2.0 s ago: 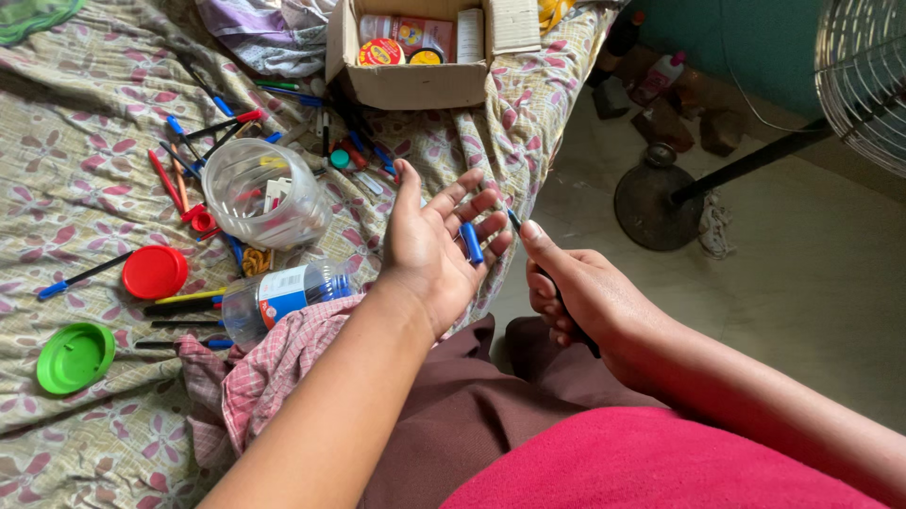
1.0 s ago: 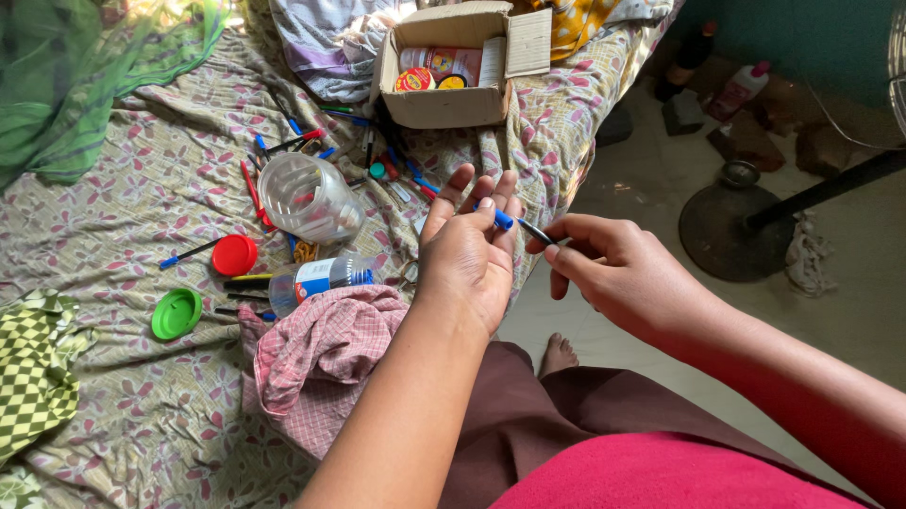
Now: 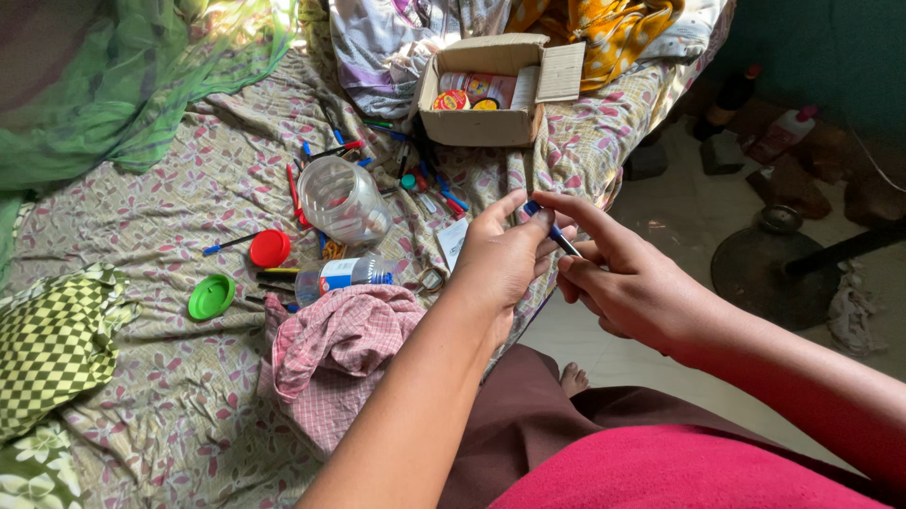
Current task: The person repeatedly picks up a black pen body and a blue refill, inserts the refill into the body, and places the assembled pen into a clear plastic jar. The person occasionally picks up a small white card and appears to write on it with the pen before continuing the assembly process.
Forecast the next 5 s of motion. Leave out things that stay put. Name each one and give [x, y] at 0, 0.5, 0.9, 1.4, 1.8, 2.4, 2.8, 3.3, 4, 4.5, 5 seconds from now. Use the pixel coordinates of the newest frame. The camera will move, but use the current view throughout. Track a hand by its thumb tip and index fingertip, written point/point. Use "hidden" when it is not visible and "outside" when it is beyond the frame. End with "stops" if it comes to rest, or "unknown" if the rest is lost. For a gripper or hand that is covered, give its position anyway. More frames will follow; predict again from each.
black pen: [586, 269] [570, 337] [526, 317] [466, 344] [453, 336] [371, 283] [364, 268] [374, 262] [430, 270] [399, 274] [392, 279]
blue pen cap: [542, 219] [527, 272] [490, 251] [453, 264] [430, 273] [407, 252] [408, 253] [415, 248] [463, 267] [423, 266] [411, 274]
pink checked cloth: [337, 353] [337, 353] [337, 353] [352, 355] [285, 383] [205, 360] stops
clear pen jar with blue label: [344, 277] [344, 277] [344, 277] [344, 277] [344, 277] [344, 277] [344, 277] [344, 277] [351, 276] [359, 276] [367, 277]
left hand: [546, 210]/[525, 191] [529, 264]/[539, 262] [457, 311]/[440, 278] [359, 369]/[358, 352] [245, 400]/[226, 398] [337, 274]/[360, 280] [349, 273]/[360, 262] [352, 272]/[354, 268] [331, 287]/[335, 257] [333, 287]/[341, 259] [333, 286]/[347, 259]
right hand: [563, 269]/[532, 200] [522, 303]/[499, 247] [480, 279]/[474, 250] [430, 267]/[432, 274] [428, 282]/[420, 283] [395, 254]/[395, 264] [384, 256]/[396, 263] [393, 239]/[404, 259] [456, 266]/[453, 265] [428, 260]/[423, 260] [420, 271]/[422, 274]

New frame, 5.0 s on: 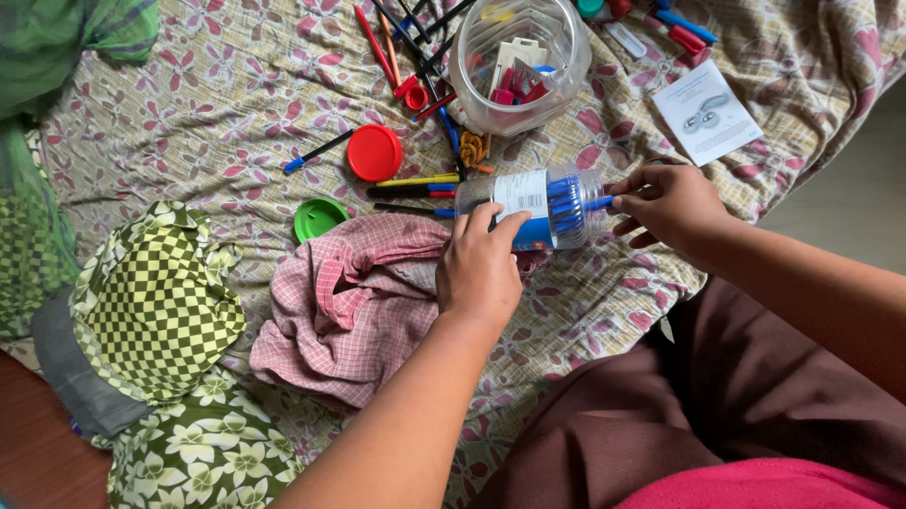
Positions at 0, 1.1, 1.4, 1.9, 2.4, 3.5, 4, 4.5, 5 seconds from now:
clear pen jar with blue label: [529, 211] [531, 211] [523, 218] [504, 221] stops
black pen: hidden hidden hidden hidden hidden [722, 110] [832, 212] outside outside
blue pen cap: hidden hidden hidden hidden hidden [768, 105] outside outside outside
left hand: [511, 260]/[525, 214] [523, 262]/[528, 214] [538, 255]/[536, 219] [651, 125]/[631, 84] [636, 71]/[619, 48] [710, 93]/[728, 48] [811, 251]/[785, 238] outside/[871, 400] outside
right hand: [619, 200]/[618, 199] [628, 223]/[595, 205] [643, 197]/[626, 189] [697, 95]/[680, 92] [648, 82]/[630, 55] [749, 124]/[745, 97] outside/[865, 180] outside outside

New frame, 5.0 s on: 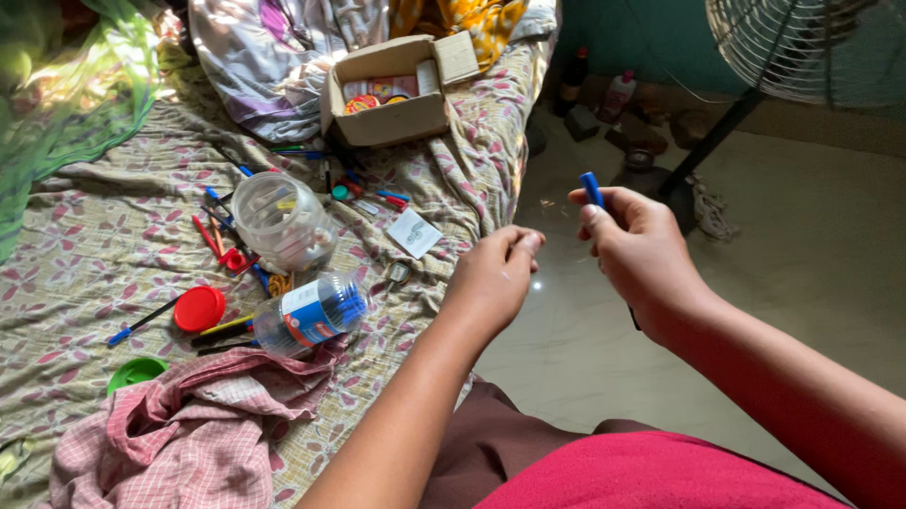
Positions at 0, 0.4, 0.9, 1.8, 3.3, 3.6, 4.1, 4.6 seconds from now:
black pen: [614, 259] [699, 302] [799, 395] [711, 414] [418, 267] [422, 257] [452, 205] [508, 152]
blue pen cap: [592, 189] [676, 279] [664, 320] [641, 397] hidden [388, 238] [437, 213] [488, 186]
left hand: [541, 237]/[541, 242] [670, 268]/[687, 271] [676, 339]/[690, 334] [635, 339]/[645, 341] [375, 200]/[411, 206] [377, 187]/[414, 174] [382, 146]/[404, 139] [474, 127]/[499, 131]
right hand: [585, 206]/[571, 200] [681, 290]/[655, 288] [795, 390]/[763, 383] [728, 407]/[761, 479] [419, 284]/[430, 299] [439, 267]/[443, 299] [486, 235]/[466, 240] [555, 182]/[558, 189]

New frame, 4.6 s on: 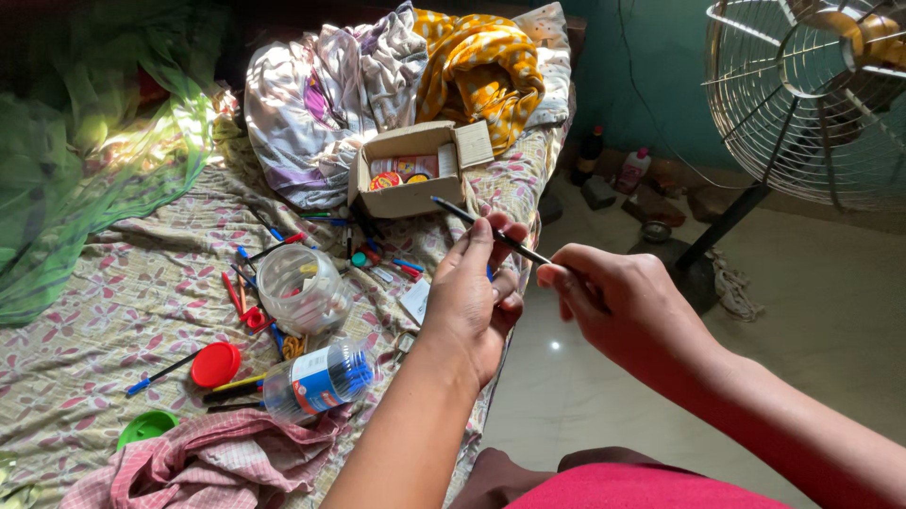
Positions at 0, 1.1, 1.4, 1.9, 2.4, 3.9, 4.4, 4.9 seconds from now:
black pen: [510, 243] [506, 270] [513, 244] [508, 240] [526, 219] [458, 273] [465, 254] [489, 219]
blue pen cap: [490, 271] [493, 293] [499, 281] [450, 279] [406, 276] hidden hidden hidden
small white card: [416, 301] [416, 301] [416, 301] hidden hidden [416, 336] [428, 324] [418, 264]
left hand: [479, 218]/[502, 222] [492, 235]/[509, 244] [498, 220]/[515, 230] [391, 203]/[409, 210] [413, 264]/[402, 242] [398, 341]/[403, 345] [425, 317]/[431, 323] [400, 219]/[445, 250]
right hand: [553, 276]/[556, 282] [538, 318]/[518, 307] [541, 285]/[539, 292] [583, 243]/[563, 235] [590, 226]/[590, 235] [471, 265]/[474, 277] [475, 246]/[473, 258] [494, 215]/[475, 219]

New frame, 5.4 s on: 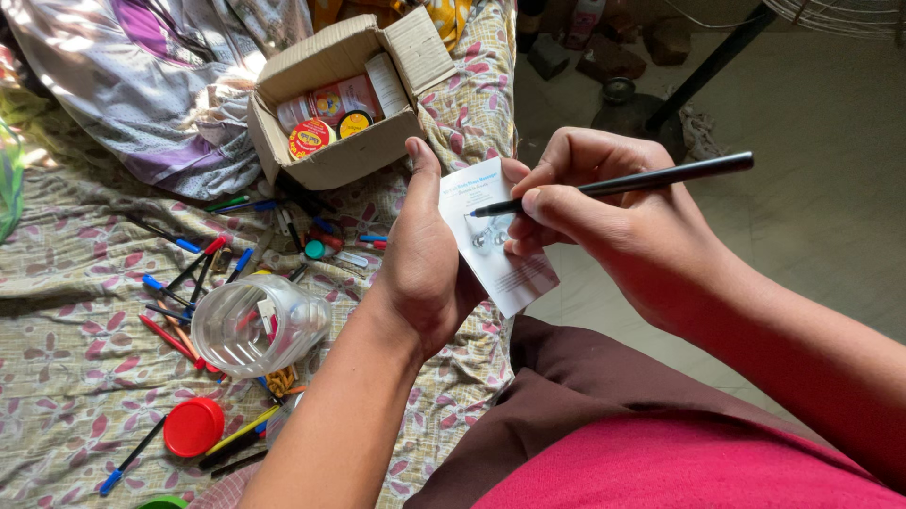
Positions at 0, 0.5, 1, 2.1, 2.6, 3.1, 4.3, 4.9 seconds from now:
black pen: [612, 185] [637, 195] [639, 198] [590, 198] [613, 188] [614, 188] [632, 199] [645, 223]
blue pen cap: hidden hidden hidden hidden hidden hidden [480, 211] [506, 235]
small white card: [495, 236] [506, 238] [499, 244] [352, 268] stops
left hand: [410, 140]/[523, 178] [412, 134]/[529, 171] [401, 141]/[523, 177] [396, 253]/[410, 257] [482, 185]/[492, 191] [484, 185]/[489, 195] [463, 203]/[456, 175] [487, 221]/[497, 195]
right hand: [528, 189]/[534, 201] [536, 207]/[551, 222] [538, 209]/[549, 223] [540, 199]/[532, 203] [581, 171]/[569, 181] [580, 172]/[565, 182] [593, 182]/[578, 195] [593, 213]/[582, 223]

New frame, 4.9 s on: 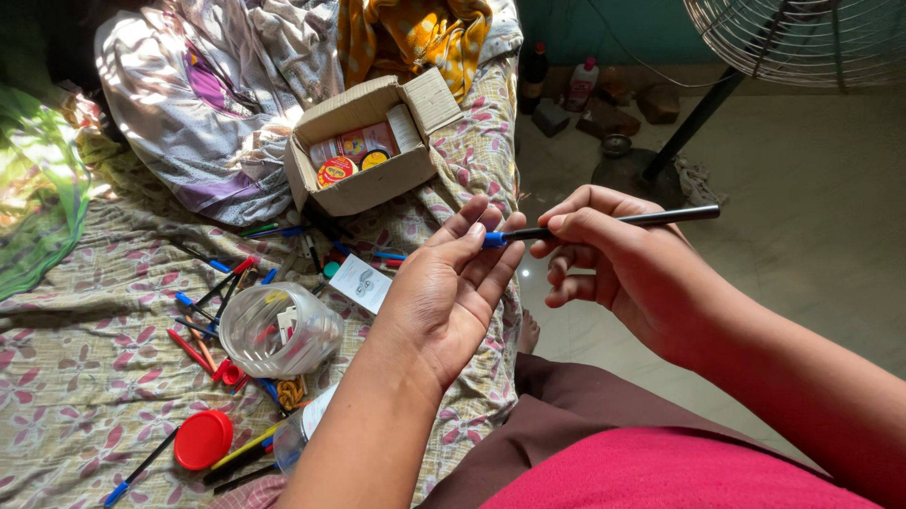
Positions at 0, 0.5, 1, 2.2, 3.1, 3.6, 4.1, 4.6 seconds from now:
black pen: [606, 225] [593, 277] [536, 433] [534, 491] [460, 375] [410, 397] [386, 400] [394, 408]
blue pen cap: [490, 240] [495, 284] hidden [468, 432] [388, 390] [357, 394] [311, 380] [325, 386]
left hand: [473, 227]/[483, 205] [478, 243]/[509, 250] [441, 360]/[483, 385] [433, 391]/[479, 400] [372, 366]/[389, 367] [320, 372]/[354, 367] [337, 367]/[336, 328] [308, 380]/[346, 356]
right hand: [561, 216]/[553, 226] [543, 281]/[539, 277] [450, 422]/[441, 394] [475, 464]/[438, 409] [432, 407]/[421, 392] [420, 413]/[428, 417] [398, 387]/[404, 425] [396, 407]/[409, 438]

